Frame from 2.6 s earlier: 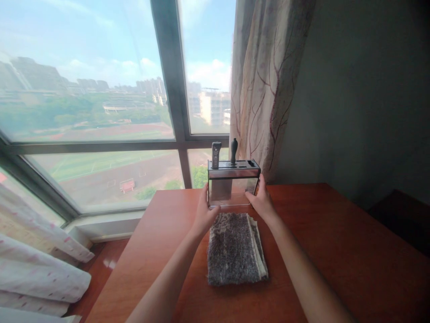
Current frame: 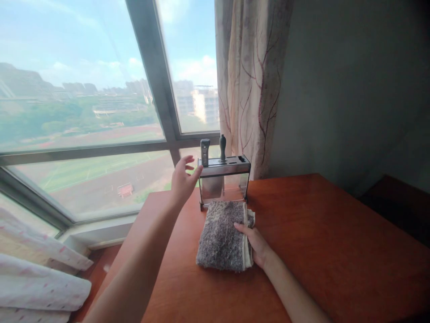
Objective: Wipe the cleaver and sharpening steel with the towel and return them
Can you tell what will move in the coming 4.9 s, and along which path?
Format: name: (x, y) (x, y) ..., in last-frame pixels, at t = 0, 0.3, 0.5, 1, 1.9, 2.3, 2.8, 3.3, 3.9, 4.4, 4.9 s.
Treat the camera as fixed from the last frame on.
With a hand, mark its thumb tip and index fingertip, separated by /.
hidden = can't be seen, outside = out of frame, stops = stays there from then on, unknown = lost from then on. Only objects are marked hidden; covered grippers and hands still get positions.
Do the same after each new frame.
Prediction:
cleaver with dark handle: (211, 181) (211, 180) (211, 181) (211, 181) (212, 180) (212, 155) (207, 136) (207, 167) (216, 244) (216, 254) (213, 257)
gray fluffy towel: (225, 236) (225, 235) (226, 236) (225, 236) (225, 236) (224, 237) (225, 236) (230, 233) (243, 244) (242, 249) (241, 249)
left hand: (201, 166)/(194, 158) (212, 155)/(206, 152) (212, 156)/(209, 155) (210, 155)/(208, 156) (212, 154)/(209, 155) (209, 130)/(207, 132) (200, 98)/(199, 102) (191, 118)/(189, 126) (202, 192)/(202, 199) (197, 203)/(199, 211) (195, 204)/(195, 210)
right hand: (234, 225)/(230, 226) (235, 225)/(230, 225) (234, 225)/(230, 225) (235, 225)/(230, 224) (235, 226)/(230, 226) (235, 226)/(230, 225) (235, 225)/(230, 223) (240, 221)/(234, 221) (240, 229)/(230, 232) (238, 231)/(227, 237) (237, 230)/(226, 231)

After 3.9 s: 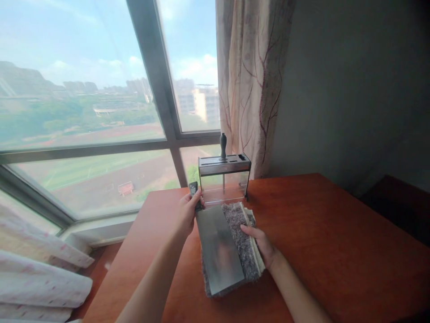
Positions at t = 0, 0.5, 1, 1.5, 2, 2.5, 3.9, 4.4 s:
cleaver with dark handle: (216, 242) (216, 253) (213, 256) (211, 252) (213, 259) (213, 260) (201, 230) (215, 261)
gray fluffy towel: (243, 243) (243, 248) (243, 248) (240, 238) (236, 246) (232, 256) (239, 258) (239, 261)
left hand: (202, 191)/(203, 198) (198, 202)/(200, 210) (196, 202)/(196, 209) (191, 201)/(192, 211) (200, 201)/(200, 212) (200, 199)/(203, 205) (170, 196)/(175, 199) (199, 202)/(203, 207)
right hand: (241, 228)/(230, 230) (239, 230)/(227, 236) (237, 229)/(227, 230) (251, 218)/(236, 226) unknown

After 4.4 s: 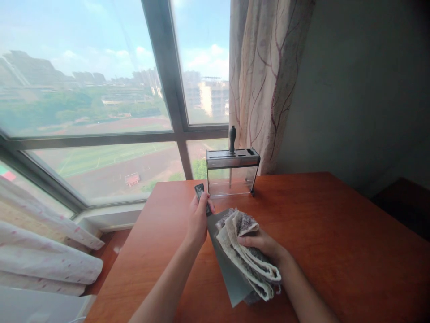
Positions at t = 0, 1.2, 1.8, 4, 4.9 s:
cleaver with dark handle: (222, 252) (225, 206) (225, 210) (229, 203) (217, 211)
gray fluffy towel: (247, 253) (259, 221) (260, 218) hidden (261, 229)
left hand: (207, 193)/(211, 199) (201, 199)/(203, 205) (200, 206)/(205, 212) (196, 205)/(200, 214) (193, 192)/(190, 205)
right hand: (240, 242)/(230, 229) (262, 206)/(255, 201) (264, 205)/(264, 199) unknown

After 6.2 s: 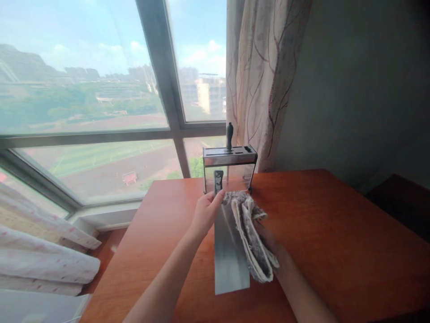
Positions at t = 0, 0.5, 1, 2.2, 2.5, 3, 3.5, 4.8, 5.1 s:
cleaver with dark handle: (228, 240) (209, 215) (222, 245) (220, 250) (222, 241) (215, 240) (208, 215) (228, 207) (223, 205)
gray fluffy towel: (251, 233) (234, 245) (239, 236) (243, 227) (249, 220) (236, 237) (235, 247) (248, 234) (248, 233)
left hand: (225, 193)/(220, 206) (196, 183)/(198, 197) (221, 197)/(219, 207) (231, 199)/(232, 202) (221, 193)/(222, 199) (213, 191)/(214, 196) (193, 185)/(198, 192) (227, 223)/(219, 237) (219, 217)/(212, 232)
right hand: (249, 221)/(238, 227) (229, 242)/(225, 230) (235, 225)/(230, 216) (236, 226)/(237, 209) (242, 216)/(244, 201) (232, 226)/(229, 220) (229, 237)/(225, 225) (245, 221)/(241, 215) (246, 221)/(244, 212)

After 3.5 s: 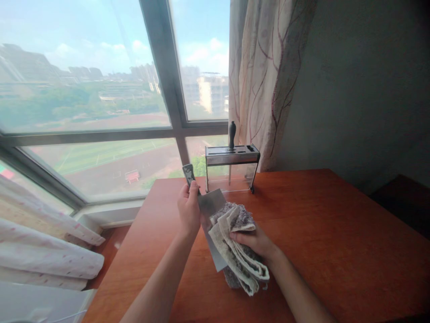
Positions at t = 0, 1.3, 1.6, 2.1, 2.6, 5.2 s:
cleaver with dark handle: (210, 214) (230, 206) (226, 203) (229, 210) stops
gray fluffy towel: (238, 246) (250, 233) (251, 232) (263, 217) (257, 225) (260, 218)
left hand: (196, 184)/(200, 190) (230, 222)/(222, 235) (222, 216)/(214, 230) (221, 216)/(211, 231) (231, 223)/(220, 237) (224, 218)/(215, 232)
right hand: (231, 236)/(228, 224) (248, 220)/(243, 214) (248, 220)/(246, 211) (276, 204)/(265, 204) (258, 206)/(246, 206) (263, 216)/(257, 213)

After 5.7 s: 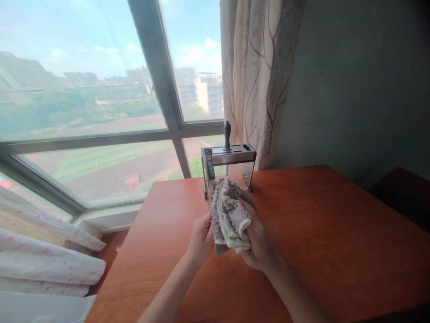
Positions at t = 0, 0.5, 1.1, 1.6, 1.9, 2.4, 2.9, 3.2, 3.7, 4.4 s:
cleaver with dark handle: (214, 193) (216, 195) (196, 190) (200, 198) (201, 202) (215, 205) (225, 204) (228, 199) (250, 209) (223, 197)
gray fluffy towel: (231, 214) (230, 212) (223, 232) (249, 216) (254, 216) (255, 214) (253, 224) (251, 224) (245, 233) (281, 202)
left hand: (220, 218)/(219, 231) (225, 225)/(225, 234) (200, 209)/(202, 223) (213, 212)/(214, 227) (217, 213)/(221, 227) (232, 219)/(233, 228) (190, 200)/(198, 201) (189, 198)/(194, 208) (210, 208)/(218, 213) (190, 201)/(199, 209)
right hand: (235, 242)/(230, 219) (231, 237)/(228, 206) (228, 258)/(218, 232) (244, 223)/(246, 206) (260, 210)/(248, 202) (248, 209)/(245, 202) (256, 205)/(253, 198) (268, 204)/(252, 200) (266, 213)/(250, 208) (279, 213)/(280, 199)

